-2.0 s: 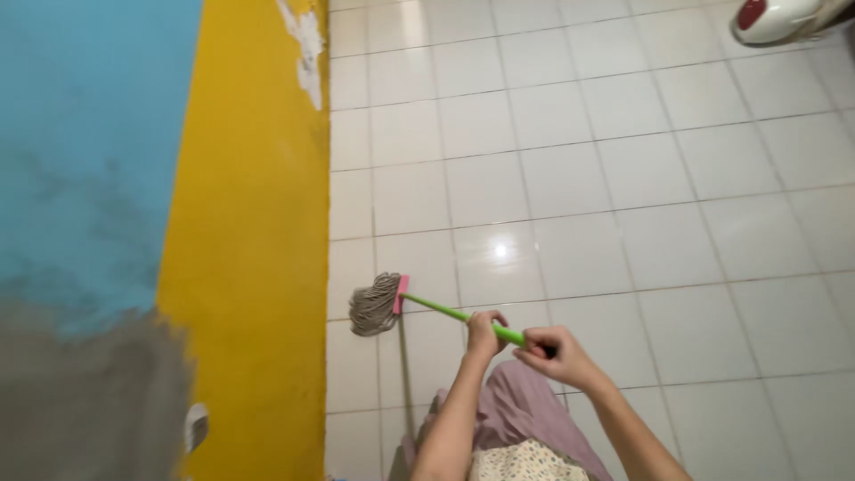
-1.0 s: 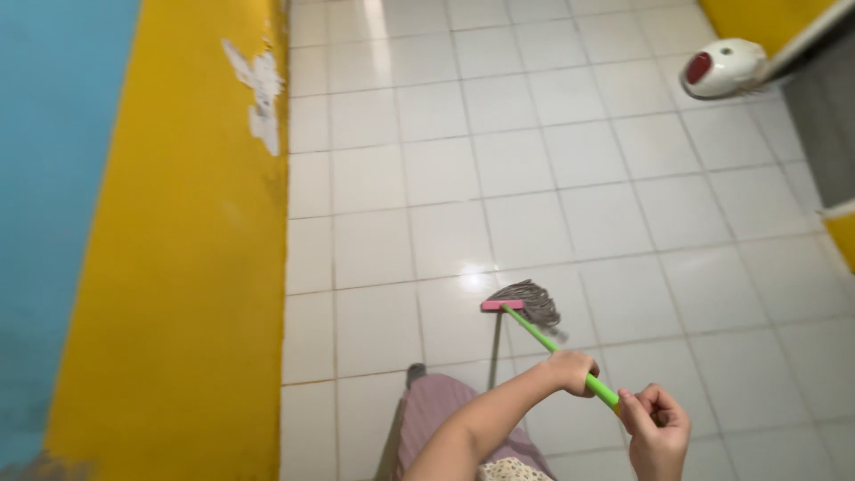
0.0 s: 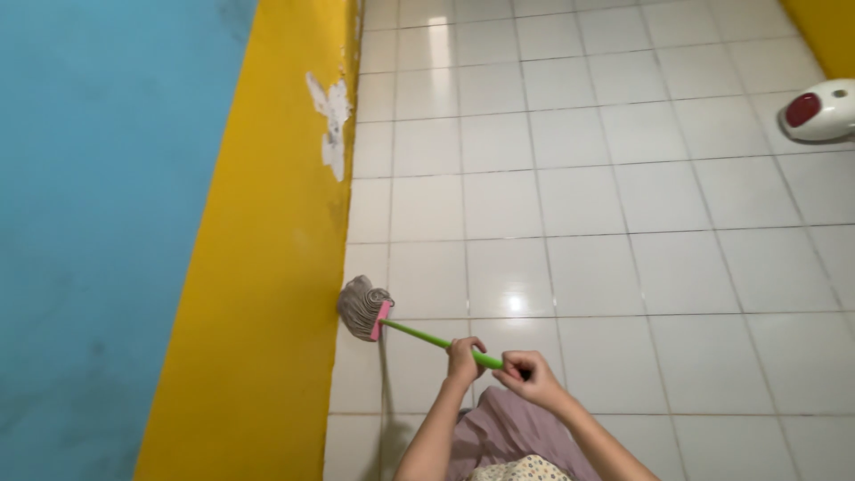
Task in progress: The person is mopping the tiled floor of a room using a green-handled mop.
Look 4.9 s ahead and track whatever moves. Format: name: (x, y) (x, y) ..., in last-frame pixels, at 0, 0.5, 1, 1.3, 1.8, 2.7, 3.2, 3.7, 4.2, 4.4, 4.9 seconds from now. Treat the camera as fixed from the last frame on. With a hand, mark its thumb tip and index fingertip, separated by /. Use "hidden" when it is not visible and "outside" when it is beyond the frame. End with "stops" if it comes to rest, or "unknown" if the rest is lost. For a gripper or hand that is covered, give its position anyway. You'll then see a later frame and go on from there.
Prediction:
green-handled string mop: (412, 331) (623, 267) (625, 235) (504, 222) (356, 215) (609, 115) (558, 96) (401, 86) (437, 65) (493, 61) (571, 64)
left hand: (483, 359)/(482, 354) (680, 323)/(679, 317) (678, 296)/(677, 294) (566, 265)/(563, 261) (416, 249)/(414, 245) (647, 169)/(648, 166) (608, 147)/(607, 144) (444, 119)/(443, 114) (480, 105)/(484, 103) (537, 110)/(540, 104) (592, 121)/(585, 122)
right hand: (495, 375)/(521, 378) (712, 289)/(738, 310) (724, 253)/(741, 271) (592, 228)/(609, 239) (417, 233)/(433, 231) (653, 110)/(669, 119) (636, 91)/(648, 98) (453, 89)/(466, 84) (492, 69)/(504, 64) (543, 63)/(555, 61) (590, 73)/(591, 80)

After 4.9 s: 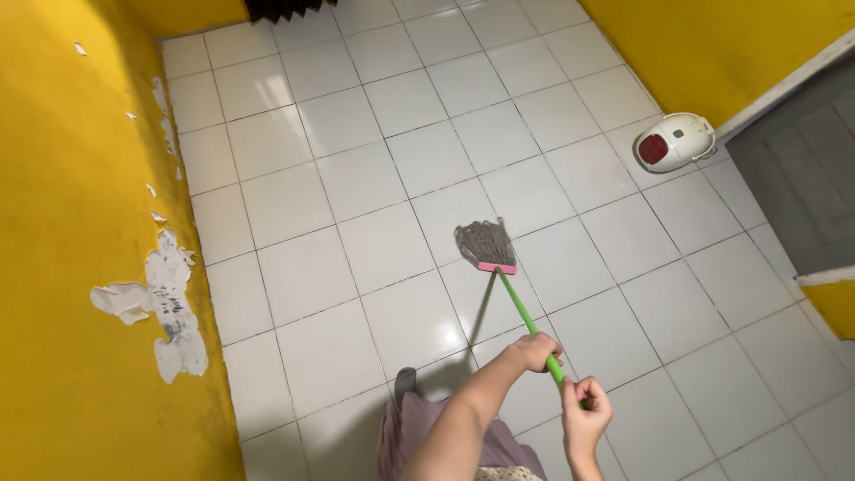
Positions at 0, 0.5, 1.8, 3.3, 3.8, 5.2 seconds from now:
green-handled string mop: (514, 297) (402, 317) (535, 339) outside outside outside
left hand: (559, 366)/(549, 362) (468, 348)/(466, 345) (595, 387)/(588, 385) outside outside outside
right hand: (568, 378)/(576, 401) (481, 367)/(498, 384) (622, 430)/(641, 451) outside outside outside

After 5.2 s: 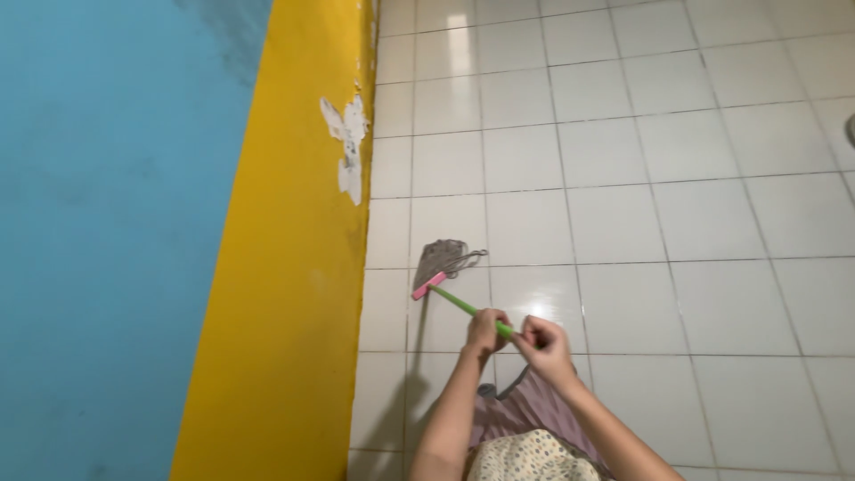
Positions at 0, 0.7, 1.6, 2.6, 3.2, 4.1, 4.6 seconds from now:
green-handled string mop: (454, 299) (534, 324) (806, 417) outside outside outside outside
left hand: (508, 328)/(508, 329) (592, 363)/(592, 363) outside outside outside outside outside
right hand: (513, 336)/(533, 346) (629, 398)/(658, 406) outside outside outside outside outside

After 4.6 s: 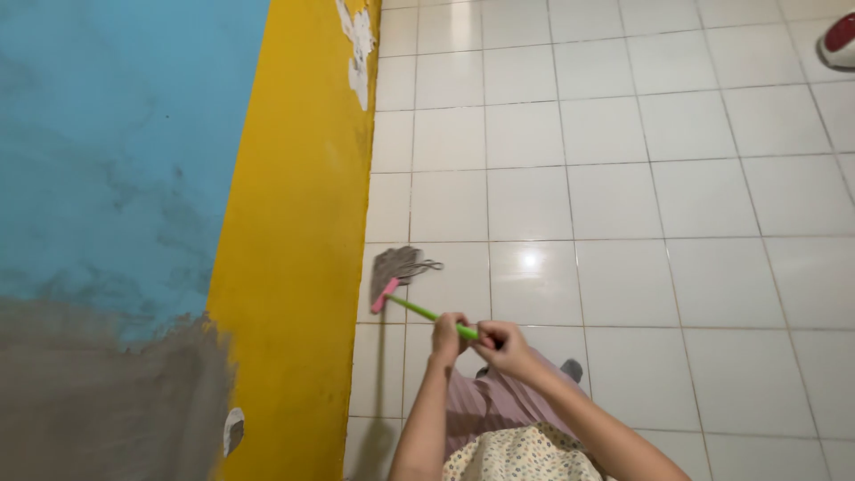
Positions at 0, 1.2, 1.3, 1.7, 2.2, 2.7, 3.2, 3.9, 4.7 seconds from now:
green-handled string mop: (412, 306) (773, 394) (774, 402) (639, 418) (434, 466) outside outside outside outside
left hand: (473, 328)/(467, 329) (811, 476)/(816, 462) outside/(811, 471) (709, 480)/(700, 465) (499, 478)/(494, 473) outside outside outside outside
right hand: (474, 346)/(494, 349) outside outside outside outside outside outside outside outside

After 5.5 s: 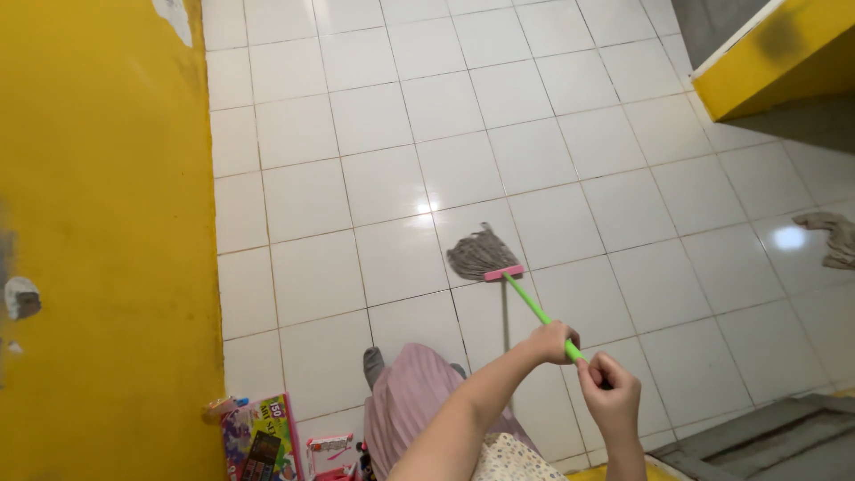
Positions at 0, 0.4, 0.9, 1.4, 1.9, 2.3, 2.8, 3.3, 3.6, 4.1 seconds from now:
green-handled string mop: (525, 297) (448, 290) (259, 304) (210, 302) (397, 250) (453, 198) (406, 150) (459, 233) (426, 187) (387, 143)
left hand: (577, 359)/(574, 351) (517, 341)/(510, 336) (337, 318)/(332, 312) (298, 317)/(297, 314) (471, 293)/(469, 289) (509, 255)/(508, 252) (455, 213)/(450, 199) (519, 294)/(520, 292) (480, 256)/(474, 251) (440, 191)/(429, 192)
right hand: (580, 363)/(601, 382) (543, 327)/(559, 350) (309, 312)/(325, 318) (276, 338)/(289, 333) (475, 288)/(494, 297) (527, 237)/(542, 253) (457, 199)/(470, 209) (543, 282)/(559, 299) (480, 255)/(491, 268) (424, 174)/(435, 185)

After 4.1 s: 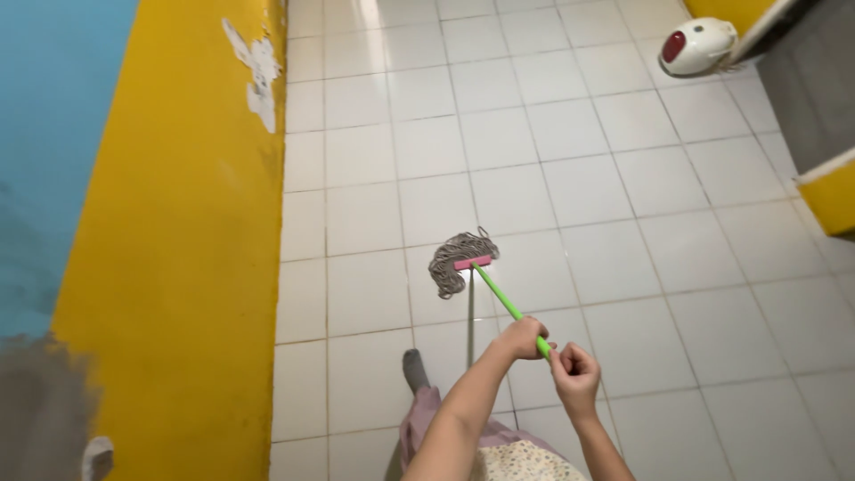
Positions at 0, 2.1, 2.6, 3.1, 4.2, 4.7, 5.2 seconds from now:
green-handled string mop: (496, 290) (519, 136) (434, 92) (284, 71) outside outside outside
left hand: (555, 349)/(539, 344) (533, 193)/(535, 189) (469, 132)/(469, 131) (337, 104)/(336, 103) (482, 44)/(483, 42) (473, 21)/(472, 21) outside/(361, 1)
right hand: (552, 350)/(569, 369) (529, 188)/(536, 198) (469, 104)/(477, 110) (326, 81)/(336, 78) (469, 1)/(474, 2) outside outside

